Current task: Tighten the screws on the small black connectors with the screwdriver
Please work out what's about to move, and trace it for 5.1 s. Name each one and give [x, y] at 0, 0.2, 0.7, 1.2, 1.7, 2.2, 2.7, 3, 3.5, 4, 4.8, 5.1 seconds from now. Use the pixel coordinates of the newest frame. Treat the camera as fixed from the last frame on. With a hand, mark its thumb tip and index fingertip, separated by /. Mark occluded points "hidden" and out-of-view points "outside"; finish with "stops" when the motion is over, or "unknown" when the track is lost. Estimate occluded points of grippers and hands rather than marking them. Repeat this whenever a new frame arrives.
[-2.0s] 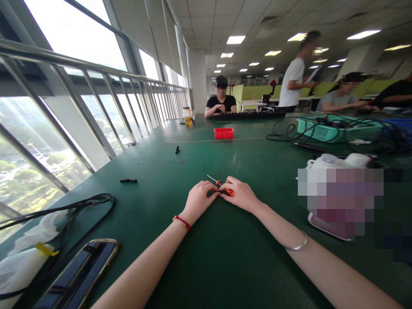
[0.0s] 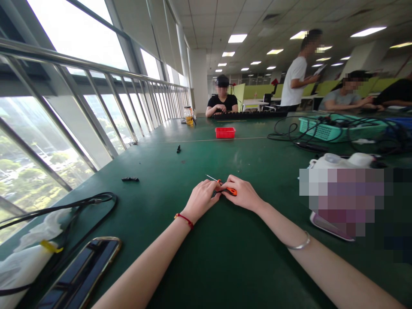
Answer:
orange-handled screwdriver: [222, 185] [222, 184] [222, 183] [222, 183] [223, 183] [223, 183] [222, 184] [223, 184] [222, 184] [236, 180] [230, 187] [228, 187]
right hand: [224, 192]/[221, 191] [224, 191]/[222, 192] [223, 190]/[222, 191] [224, 189]/[222, 189] [224, 193]/[223, 190] [225, 194]/[223, 192] [225, 194]/[223, 192] [223, 194]/[223, 193] [222, 191]/[221, 189] [234, 174]/[237, 183] [227, 181]/[231, 189] [222, 180]/[227, 187]

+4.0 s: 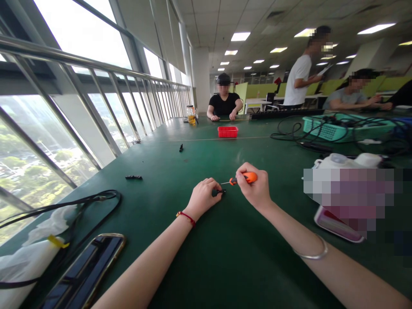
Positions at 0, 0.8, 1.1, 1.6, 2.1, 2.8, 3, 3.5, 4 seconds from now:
orange-handled screwdriver: [239, 179] [234, 186] [232, 186] [232, 181] stops
right hand: [238, 173]/[241, 182] [231, 180]/[234, 188] [225, 179]/[231, 186] [224, 179]/[227, 175] [222, 182]/[224, 176] [231, 187]/[228, 183] [229, 194]/[227, 188] [229, 192]/[227, 191] [228, 189]/[227, 189]

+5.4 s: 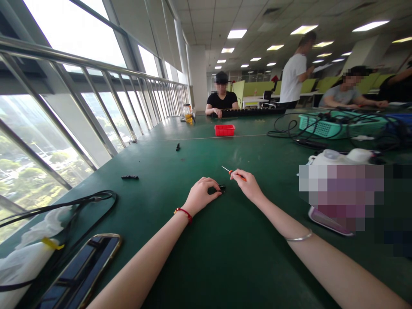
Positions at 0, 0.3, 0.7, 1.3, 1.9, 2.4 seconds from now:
small black connector: [219, 189] [204, 185] [150, 194] [137, 198] stops
left hand: [220, 193]/[220, 193] [206, 186]/[205, 187] [154, 196]/[150, 197] [134, 197]/[130, 198] [138, 199]/[134, 199] [137, 198]/[133, 199]

